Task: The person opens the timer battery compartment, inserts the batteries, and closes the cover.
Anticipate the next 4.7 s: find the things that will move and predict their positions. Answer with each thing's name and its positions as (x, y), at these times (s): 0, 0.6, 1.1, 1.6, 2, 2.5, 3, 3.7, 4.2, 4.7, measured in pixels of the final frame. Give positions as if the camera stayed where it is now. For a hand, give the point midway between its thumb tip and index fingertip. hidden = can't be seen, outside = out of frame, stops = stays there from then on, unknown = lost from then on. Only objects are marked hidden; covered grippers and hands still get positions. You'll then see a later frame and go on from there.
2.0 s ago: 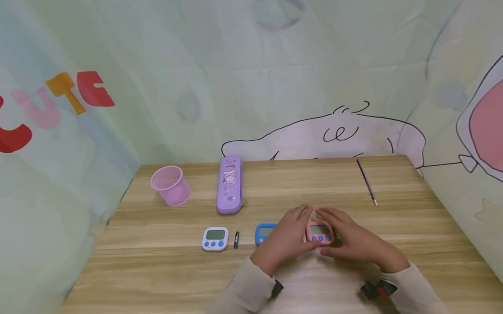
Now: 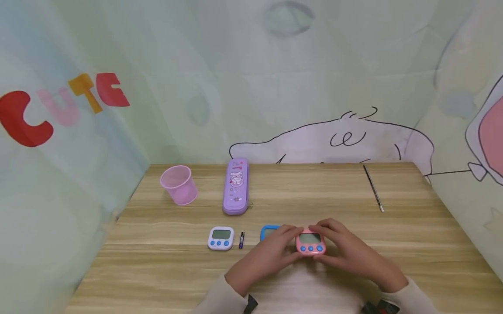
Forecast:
pink digital timer: (310, 242) (301, 249) (296, 248) (294, 256) (287, 262) (286, 266) (282, 268) stops
left hand: (295, 240) (283, 246) (279, 242) (279, 246) (270, 254) (270, 258) (267, 257) (267, 261) stops
right hand: (301, 241) (292, 248) (288, 249) (287, 253) (282, 258) (281, 257) (279, 266) (277, 262) (271, 258) (271, 258)

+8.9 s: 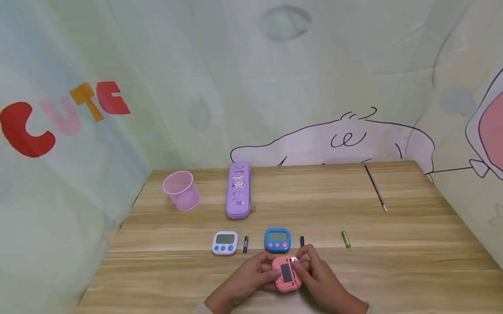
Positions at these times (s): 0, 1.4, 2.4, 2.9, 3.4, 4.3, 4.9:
pink battery cover: (298, 271) (300, 271) (322, 263) (320, 265) stops
right hand: (284, 257) (287, 259) (310, 251) (308, 254) stops

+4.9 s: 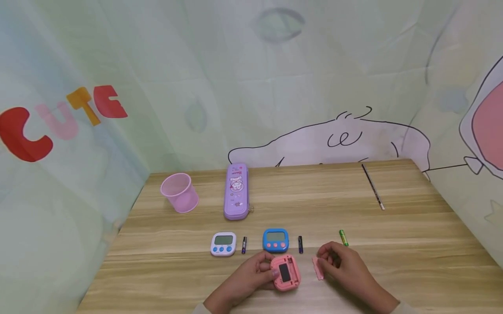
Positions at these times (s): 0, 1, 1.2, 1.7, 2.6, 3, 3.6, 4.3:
green battery: (343, 238) (343, 238) (343, 238) (343, 238) (343, 238) (343, 238) (343, 235) (329, 239)
right hand: (308, 256) (332, 232) (337, 227) (336, 233) (331, 236) (330, 236) (331, 233) (317, 238)

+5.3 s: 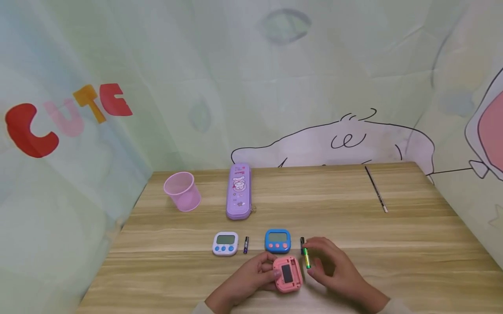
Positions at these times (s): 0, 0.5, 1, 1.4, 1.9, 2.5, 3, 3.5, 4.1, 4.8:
green battery: (307, 258) (297, 269) (297, 272) (296, 273) (296, 273) (295, 273) (295, 274) stops
right hand: (295, 255) (286, 266) (285, 269) (284, 270) (284, 271) (284, 267) (284, 267) (283, 268) stops

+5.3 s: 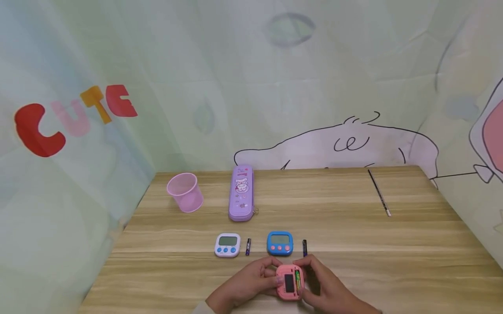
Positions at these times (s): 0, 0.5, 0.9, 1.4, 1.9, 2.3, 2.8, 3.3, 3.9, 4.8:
right hand: (285, 274) (286, 274) (297, 267) (309, 259) (311, 262) (309, 267) (309, 268) (311, 270) (312, 261) (316, 258)

